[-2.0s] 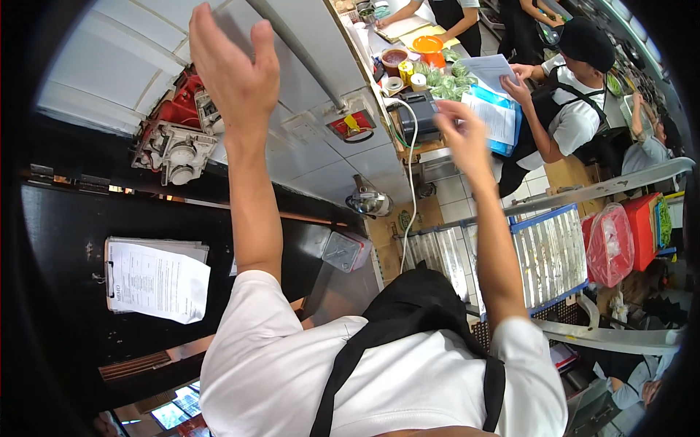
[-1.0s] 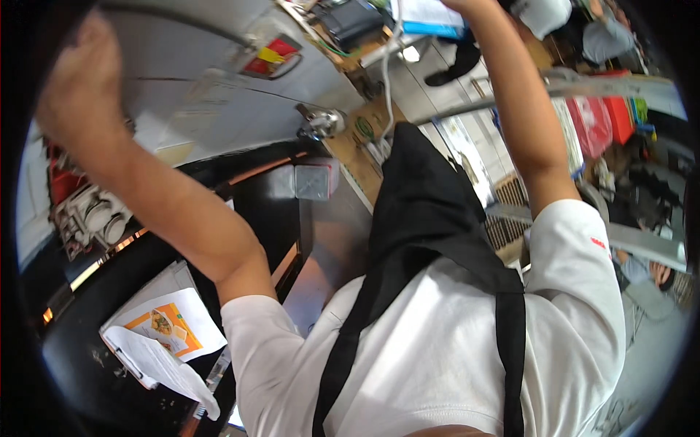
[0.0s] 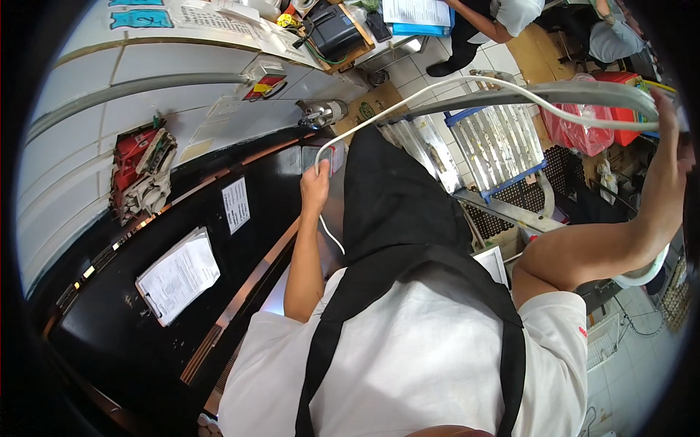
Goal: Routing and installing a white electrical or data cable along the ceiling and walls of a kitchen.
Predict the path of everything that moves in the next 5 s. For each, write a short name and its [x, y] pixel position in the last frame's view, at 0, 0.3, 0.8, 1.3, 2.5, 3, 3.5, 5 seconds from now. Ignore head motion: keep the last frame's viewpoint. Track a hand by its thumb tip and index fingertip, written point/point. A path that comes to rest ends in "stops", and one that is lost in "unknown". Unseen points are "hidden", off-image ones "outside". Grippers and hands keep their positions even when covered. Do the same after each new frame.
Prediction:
white cable: [448, 83] [464, 94] [474, 98] [396, 96] [404, 14] [336, 169] [225, 250] hidden
left hand: [325, 157]/[326, 175] [342, 157]/[341, 171] [349, 169]/[350, 185] [310, 155]/[314, 165] [412, 10]/[395, 2] [252, 159]/[258, 154] [315, 352]/[315, 348] unknown

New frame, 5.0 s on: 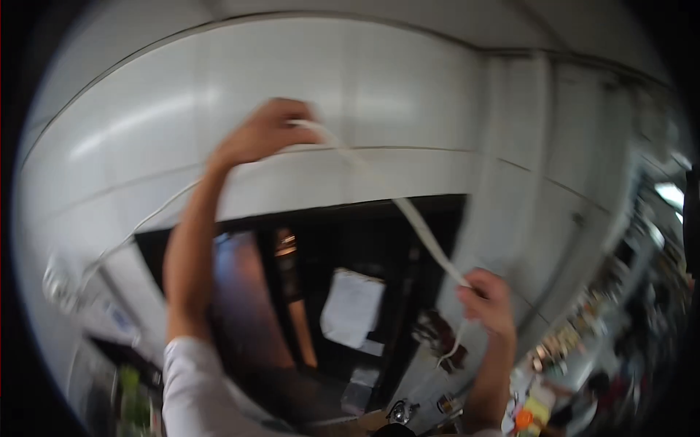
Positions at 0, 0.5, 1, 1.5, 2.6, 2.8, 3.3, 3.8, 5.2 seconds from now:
white cable: [394, 197] [464, 87] [482, 67] [518, 63] [538, 64] [520, 75] [493, 72] [525, 68] [503, 105]
left hand: [317, 140]/[317, 136] [326, 86]/[310, 96] [337, 73]/[315, 87] [399, 81]/[422, 67] [585, 82]/[589, 70] [597, 92]/[598, 81] [595, 78]/[599, 70] [594, 68]/[589, 55] [577, 65]/[572, 68]
right hand: [459, 290]/[462, 293] [585, 141]/[589, 149] [619, 104]/[625, 110] [609, 82]/[625, 96] [602, 81]/[613, 78] [602, 77]/[619, 87] [597, 77]/[612, 80] [594, 75]/[610, 78] [600, 77]/[613, 89]

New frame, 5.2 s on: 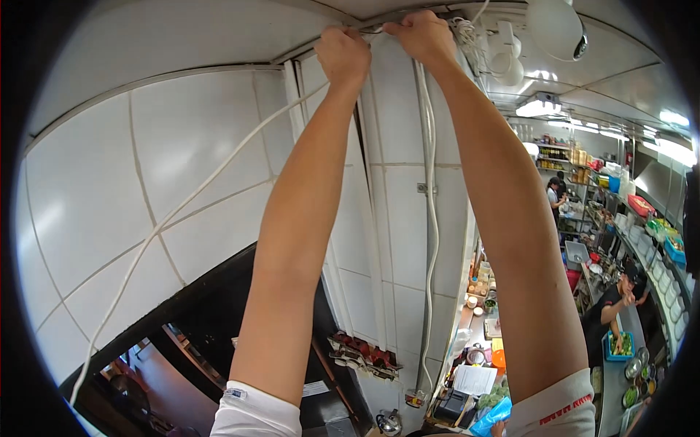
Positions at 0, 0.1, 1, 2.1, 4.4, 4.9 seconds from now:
white cable: [279, 113] [277, 110] [288, 96] [301, 85] hidden hidden
left hand: [353, 28]/[350, 35] [354, 30]/[348, 38] [381, 18]/[370, 12] [403, 13]/[395, 15] unknown
right hand: [383, 27]/[405, 32] [387, 27]/[407, 25] [390, 28]/[408, 30] [399, 29]/[406, 28] unknown

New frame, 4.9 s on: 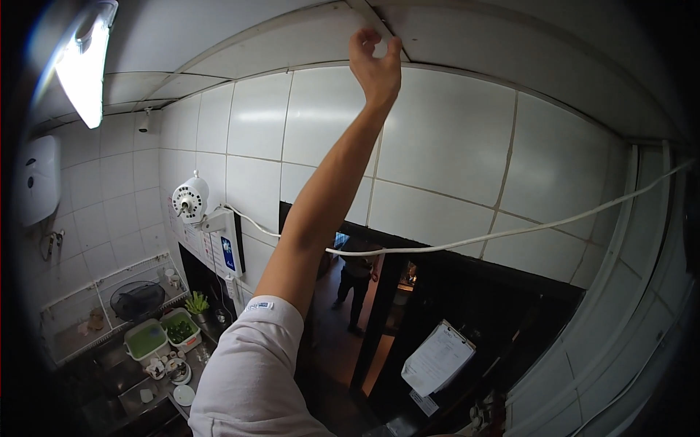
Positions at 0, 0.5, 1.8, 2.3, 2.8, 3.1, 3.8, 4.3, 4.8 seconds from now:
white cable: hidden hidden [604, 226] [471, 314] [420, 222] [364, 136] [433, 110] [418, 45] [376, 28]

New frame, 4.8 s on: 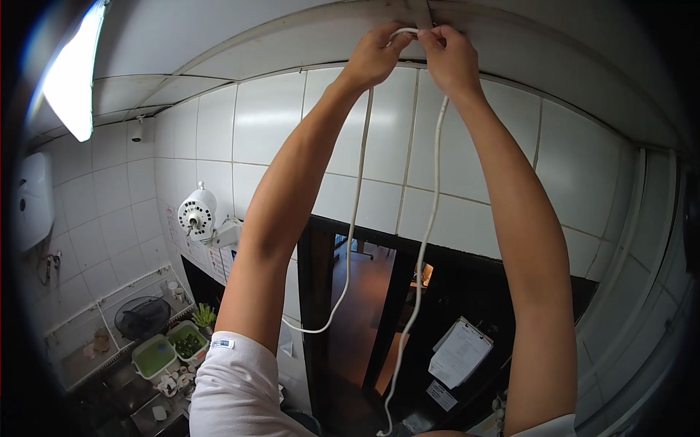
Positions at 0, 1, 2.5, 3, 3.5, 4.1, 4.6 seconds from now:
white cable: [407, 31] [419, 31] [404, 27] [418, 116] [423, 206] [400, 43] [381, 21]
right hand: [420, 31]/[426, 40] [452, 46]/[433, 32] [455, 42]/[450, 29] unknown

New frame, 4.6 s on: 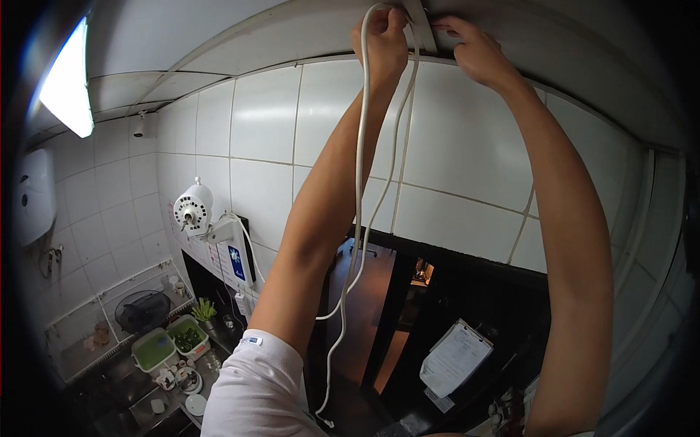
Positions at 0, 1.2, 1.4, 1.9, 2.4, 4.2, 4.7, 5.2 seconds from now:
white cable: [374, 11] [372, 20] [377, 22] [373, 16] [375, 12] hidden hidden [401, 198]
left hand: [397, 9]/[398, 12] [389, 17]/[412, 30] [390, 21]/[410, 32] [388, 15]/[408, 30] [391, 12]/[410, 24] unknown
right hand: [466, 48]/[437, 23] [471, 49]/[452, 27] [485, 80]/[470, 62] [487, 114]/[480, 101] [423, 69]/[424, 42] unknown

